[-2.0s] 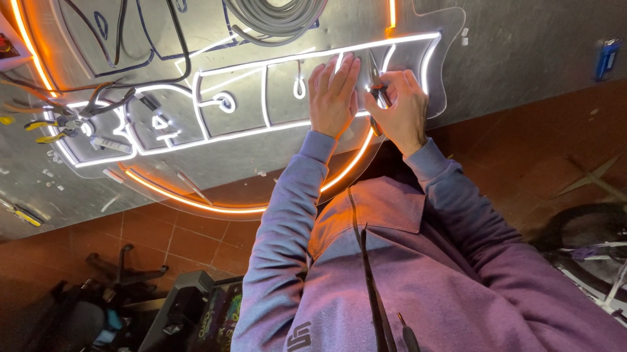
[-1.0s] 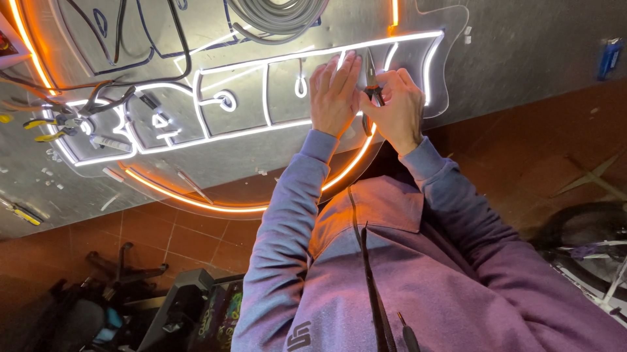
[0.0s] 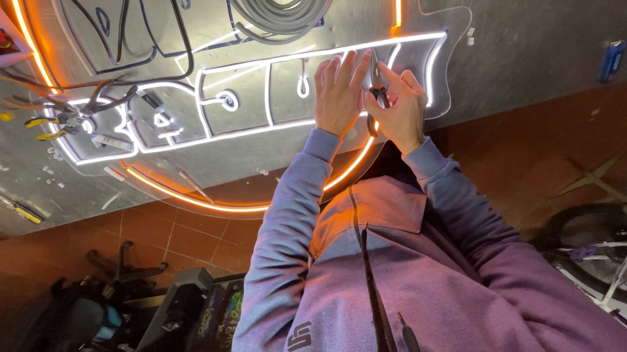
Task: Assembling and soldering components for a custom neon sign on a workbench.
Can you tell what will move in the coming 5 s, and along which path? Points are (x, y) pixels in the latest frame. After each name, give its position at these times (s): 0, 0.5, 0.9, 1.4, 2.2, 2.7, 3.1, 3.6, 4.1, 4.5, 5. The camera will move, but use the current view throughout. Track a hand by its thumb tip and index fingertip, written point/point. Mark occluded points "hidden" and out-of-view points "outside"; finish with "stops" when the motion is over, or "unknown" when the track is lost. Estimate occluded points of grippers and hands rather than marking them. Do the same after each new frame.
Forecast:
left hand: (357, 84)/(365, 51) (355, 83)/(366, 51) (372, 79)/(370, 48) (364, 83)/(370, 48) (357, 82)/(364, 50) (357, 80)/(363, 49) (356, 80)/(363, 48) (355, 80)/(362, 51) (358, 81)/(360, 49) (355, 80)/(361, 49) (349, 80)/(364, 49)
right hand: (369, 97)/(379, 65) (371, 95)/(380, 65) (371, 95)/(380, 65) (372, 95)/(380, 64) (369, 112)/(392, 66) (372, 114)/(384, 79) (375, 111)/(391, 77) (382, 107)/(394, 77) (367, 119)/(384, 78) (364, 121)/(384, 75) (366, 122)/(388, 81)

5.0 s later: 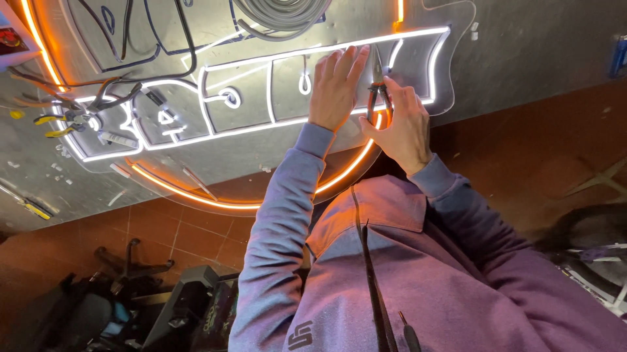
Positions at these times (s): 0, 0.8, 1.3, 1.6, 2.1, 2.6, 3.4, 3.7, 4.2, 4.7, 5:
red and black needle-nose pliers: (378, 86) (366, 88) (362, 88) (361, 89) (362, 89) (360, 89) (361, 88) (361, 89) (358, 92) stops
left hand: (348, 77)/(363, 45) (358, 77)/(362, 44) (350, 76)/(361, 45) (348, 76)/(360, 46) (347, 84)/(359, 49) (347, 57)/(353, 36) (349, 49)/(352, 40) (347, 74)/(350, 58) (362, 136)/(351, 111) (355, 133)/(350, 111) (357, 134)/(351, 111)
right hand: (365, 119)/(386, 78) (366, 118)/(376, 94) (370, 113)/(372, 94) (368, 111)/(369, 97) (368, 104)/(371, 96) (365, 104)/(372, 97) (368, 100)/(370, 99) (367, 99)/(370, 98) (368, 91)/(371, 91) (370, 62)/(368, 57) (375, 60)/(373, 55)

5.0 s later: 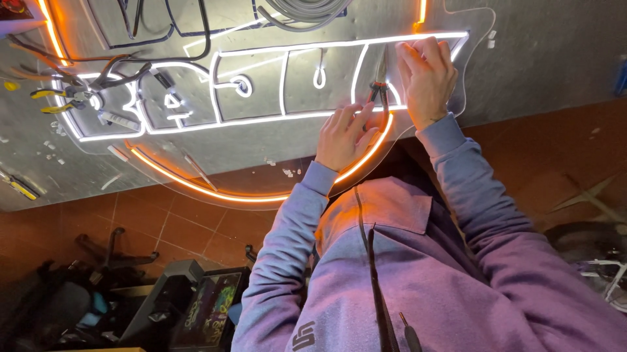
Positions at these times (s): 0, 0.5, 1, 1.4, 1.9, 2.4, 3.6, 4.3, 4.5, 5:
right hand: (399, 53)/(398, 47) (400, 54)/(401, 51) (396, 66)/(395, 59) (385, 59)/(382, 50) (379, 54)/(379, 48) (384, 65)/(382, 55) (375, 52)/(374, 46) (388, 51)/(386, 45) (400, 53)/(398, 47) (399, 50)/(398, 45)

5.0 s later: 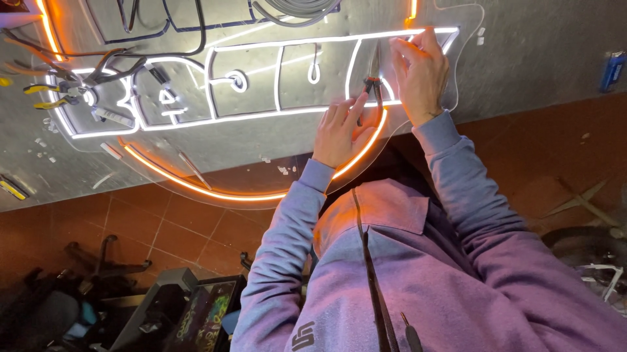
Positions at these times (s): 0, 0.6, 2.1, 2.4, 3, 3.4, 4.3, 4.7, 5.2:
left hand: (373, 126)/(364, 93) (373, 126)/(363, 93) (373, 49)/(379, 38) (376, 49)/(381, 38) (376, 49)/(383, 38) (364, 80)/(366, 59) (354, 127)/(348, 106) (370, 65)/(375, 44) (376, 46)/(380, 37)
right hand: (393, 50)/(392, 45) (392, 66)/(391, 57) (379, 109)/(388, 102) (379, 109)/(388, 103) (372, 105)/(384, 98) (374, 106)/(387, 96) (388, 86)/(394, 61) (374, 105)/(386, 73) (372, 106)/(379, 82)

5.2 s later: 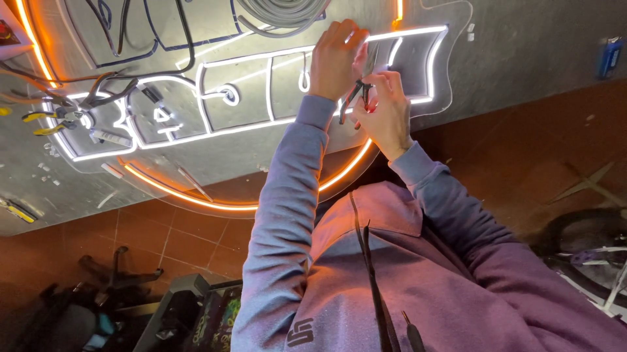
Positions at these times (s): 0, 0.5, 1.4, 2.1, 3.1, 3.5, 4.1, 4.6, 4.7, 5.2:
left hand: (360, 44)/(364, 36) (362, 45)/(365, 35) (361, 46)/(364, 36) (357, 49)/(364, 37) (357, 49)/(365, 37) (358, 50)/(366, 38) (358, 51)/(365, 39) (357, 52)/(365, 40) (357, 53)/(365, 39) (355, 66)/(364, 49)
right hand: (360, 106)/(365, 82) (362, 104)/(365, 85) (362, 105)/(365, 86) (360, 99)/(365, 79) (382, 69)/(382, 44) (385, 70)/(383, 43) (388, 72)/(384, 44) stops

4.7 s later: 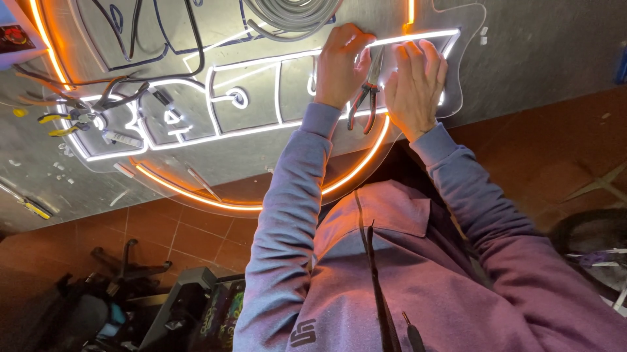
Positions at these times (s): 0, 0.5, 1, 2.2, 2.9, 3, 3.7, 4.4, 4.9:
left hand: (364, 53)/(372, 39) (362, 66)/(371, 49) (362, 132)/(373, 107) (370, 132)/(364, 94) (367, 130)/(363, 116) (367, 129)/(363, 117) (372, 131)/(362, 114) (377, 124)/(363, 85) (391, 94)/(373, 52)
right hand: (396, 74)/(397, 45) (395, 75)/(394, 46) (390, 76)/(389, 48) (367, 128)/(376, 114) (370, 128)/(378, 112) (369, 128)/(378, 113) (370, 127)/(380, 109) (378, 90)/(383, 61) (377, 78)/(384, 47)

